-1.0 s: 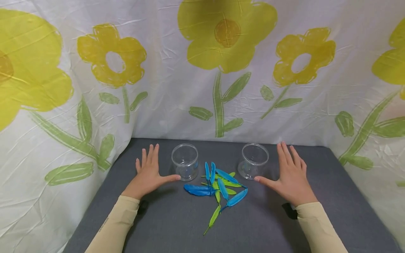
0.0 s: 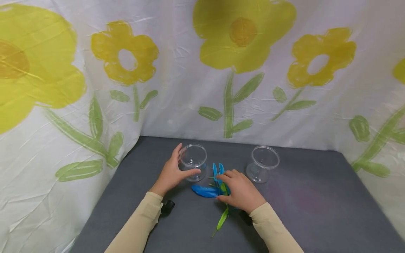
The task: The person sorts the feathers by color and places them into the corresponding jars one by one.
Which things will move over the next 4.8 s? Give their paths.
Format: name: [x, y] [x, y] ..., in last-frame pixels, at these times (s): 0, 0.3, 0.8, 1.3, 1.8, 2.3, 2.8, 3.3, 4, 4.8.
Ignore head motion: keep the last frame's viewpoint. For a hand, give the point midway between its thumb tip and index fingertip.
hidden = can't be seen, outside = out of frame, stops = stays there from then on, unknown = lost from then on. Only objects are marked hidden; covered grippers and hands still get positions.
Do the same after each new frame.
small blue feather: [221, 169] [221, 169] [221, 169] [222, 169] [223, 168] [225, 172] [215, 156] [202, 152] [195, 158] [201, 163]
right hand: [212, 188] [214, 193] [213, 194] [212, 193] [213, 185] [221, 171] [213, 157] [201, 150] [194, 152] [204, 157]

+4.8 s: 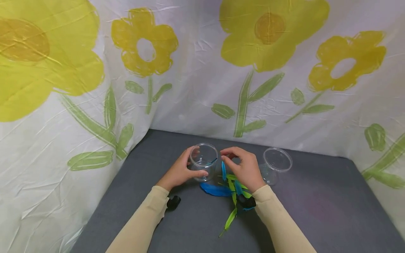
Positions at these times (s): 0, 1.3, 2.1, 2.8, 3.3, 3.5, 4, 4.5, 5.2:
broad darker blue feather: [215, 190] [215, 190] [216, 189] [217, 185] [226, 178] [226, 175] [218, 162] [210, 154] [201, 156]
right hand: [217, 156] [231, 189] [230, 192] [231, 190] [242, 184] [244, 180] [233, 167] [221, 154] [208, 155]

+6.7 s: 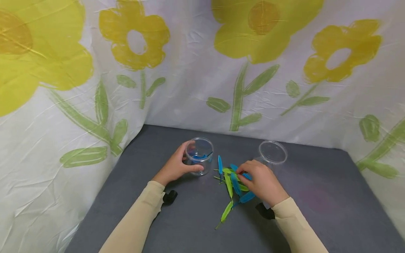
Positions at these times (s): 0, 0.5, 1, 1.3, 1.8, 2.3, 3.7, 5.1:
slim blue feather: [220, 165] [220, 165] [220, 165] [220, 165] [219, 163] [220, 164] [222, 149] [200, 149]
right hand: [233, 176] [217, 182] [214, 181] [215, 182] [214, 182] [220, 179] [229, 154] [208, 153]

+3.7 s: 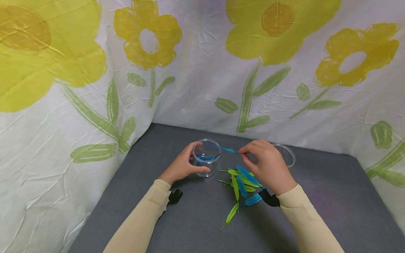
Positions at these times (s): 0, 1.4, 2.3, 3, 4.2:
slim blue feather: [230, 150] [208, 150] [209, 156] hidden hidden
right hand: [237, 156] [215, 154] [220, 149] [238, 173] [235, 206]

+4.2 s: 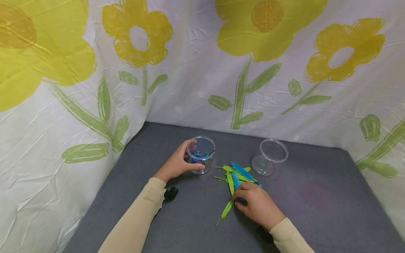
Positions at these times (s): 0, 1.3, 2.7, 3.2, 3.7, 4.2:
wide bright blue feather: [246, 197] [236, 179] [202, 139] [199, 140] [200, 142] [200, 147]
right hand: [230, 202] [221, 180] [188, 138] [185, 139] [188, 140] [191, 141]

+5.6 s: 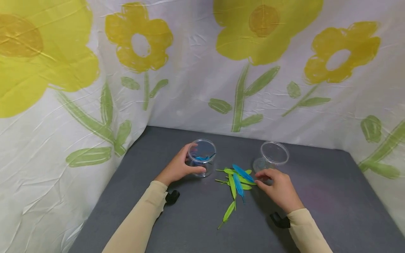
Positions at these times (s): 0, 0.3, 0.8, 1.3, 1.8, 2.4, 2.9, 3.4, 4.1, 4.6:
long bright blue feather: [243, 173] [243, 173] [243, 173] [243, 173] [243, 173] [243, 175] [243, 173] [235, 168] [229, 145] [213, 145]
right hand: [251, 179] [252, 181] [253, 183] [253, 185] [253, 186] [255, 187] [255, 185] [248, 179] [243, 154] [227, 151]

